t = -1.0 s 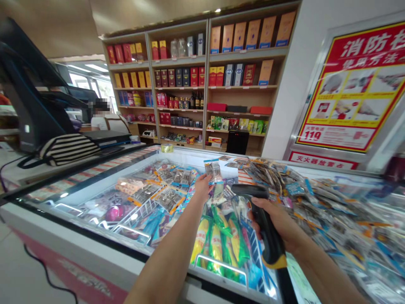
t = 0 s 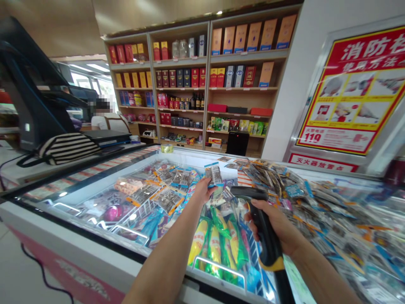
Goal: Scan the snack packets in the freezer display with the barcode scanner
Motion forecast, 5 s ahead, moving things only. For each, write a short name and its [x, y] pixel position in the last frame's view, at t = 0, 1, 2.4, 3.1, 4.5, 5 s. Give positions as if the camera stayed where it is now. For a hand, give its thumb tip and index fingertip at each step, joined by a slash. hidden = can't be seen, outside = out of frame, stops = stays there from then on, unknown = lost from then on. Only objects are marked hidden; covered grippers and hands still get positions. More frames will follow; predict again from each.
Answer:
black and yellow barcode scanner: [263, 223] [262, 223] [269, 220] [272, 219] [303, 207] [293, 211]
blue-edged clear snack packet: [213, 175] [217, 179] [221, 179] [221, 178] hidden hidden
orange-edged clear snack packet: hidden hidden hidden hidden [251, 184] [232, 189]
left hand: [212, 178]/[211, 177] [215, 180]/[214, 176] [221, 190]/[219, 175] [220, 190]/[220, 175] [256, 187]/[249, 186] unknown
right hand: [251, 201]/[246, 206] [251, 201]/[248, 210] [257, 197]/[253, 209] [259, 196]/[255, 203] [293, 188]/[294, 196] [282, 189]/[281, 197]

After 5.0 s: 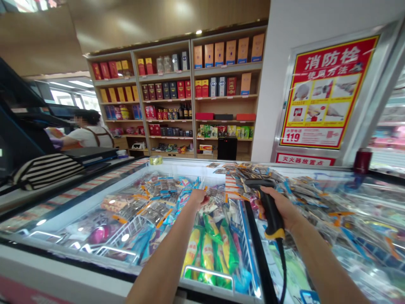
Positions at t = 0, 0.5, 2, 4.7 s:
black and yellow barcode scanner: [270, 208] [260, 214] [265, 208] hidden
orange-edged clear snack packet: [220, 194] [201, 201] [186, 184] hidden
right hand: [260, 188]/[259, 196] [250, 196]/[247, 203] [257, 191]/[253, 196] unknown

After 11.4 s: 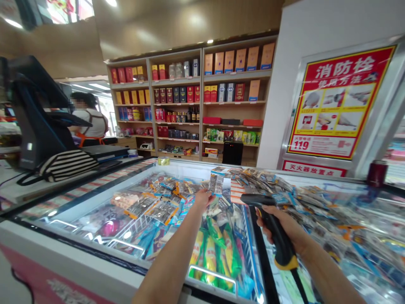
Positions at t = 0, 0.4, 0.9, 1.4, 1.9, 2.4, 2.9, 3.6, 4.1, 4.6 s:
black and yellow barcode scanner: [274, 226] [274, 226] [273, 226] [274, 226] [276, 225] [277, 226] [276, 226] [256, 228] [260, 233] [262, 229]
blue-edged clear snack packet: [216, 183] [216, 183] [218, 184] [220, 185] [222, 185] [221, 200] [223, 208] [201, 185] stops
right hand: [261, 208]/[259, 215] [262, 207]/[258, 214] [261, 206]/[258, 215] [262, 206]/[257, 214] [264, 205]/[260, 212] [265, 206]/[260, 212] [264, 206]/[258, 213] [244, 209]/[245, 217] [245, 212]/[244, 220] unknown

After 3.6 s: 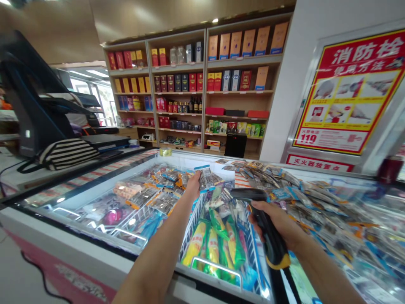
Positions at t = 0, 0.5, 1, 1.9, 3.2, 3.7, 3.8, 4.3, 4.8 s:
black and yellow barcode scanner: [265, 224] [269, 230] [271, 225] [275, 217] [262, 232] stops
blue-edged clear snack packet: [204, 177] [206, 179] [206, 179] [218, 186] [207, 181] stops
left hand: [200, 171]/[204, 173] [202, 171]/[206, 175] [203, 170]/[207, 175] [219, 194]/[220, 191] [211, 177]/[208, 177] stops

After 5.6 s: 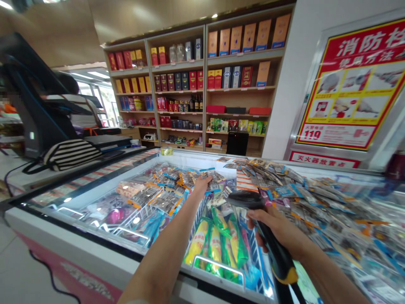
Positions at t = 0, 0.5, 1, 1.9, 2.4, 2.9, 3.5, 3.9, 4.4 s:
black and yellow barcode scanner: [266, 230] [266, 230] [271, 224] [330, 209] [300, 213] [276, 210] [282, 215] [279, 220] [272, 224]
blue-edged clear snack packet: hidden hidden hidden [279, 186] [229, 177] [221, 198] [231, 192] [227, 187] [218, 175]
right hand: [248, 212]/[251, 226] [249, 210]/[251, 224] [256, 207]/[258, 217] [315, 188]/[315, 197] [289, 194]/[288, 202] [268, 191]/[263, 197] [271, 196]/[268, 202] [265, 199]/[263, 207] [260, 202]/[257, 212]

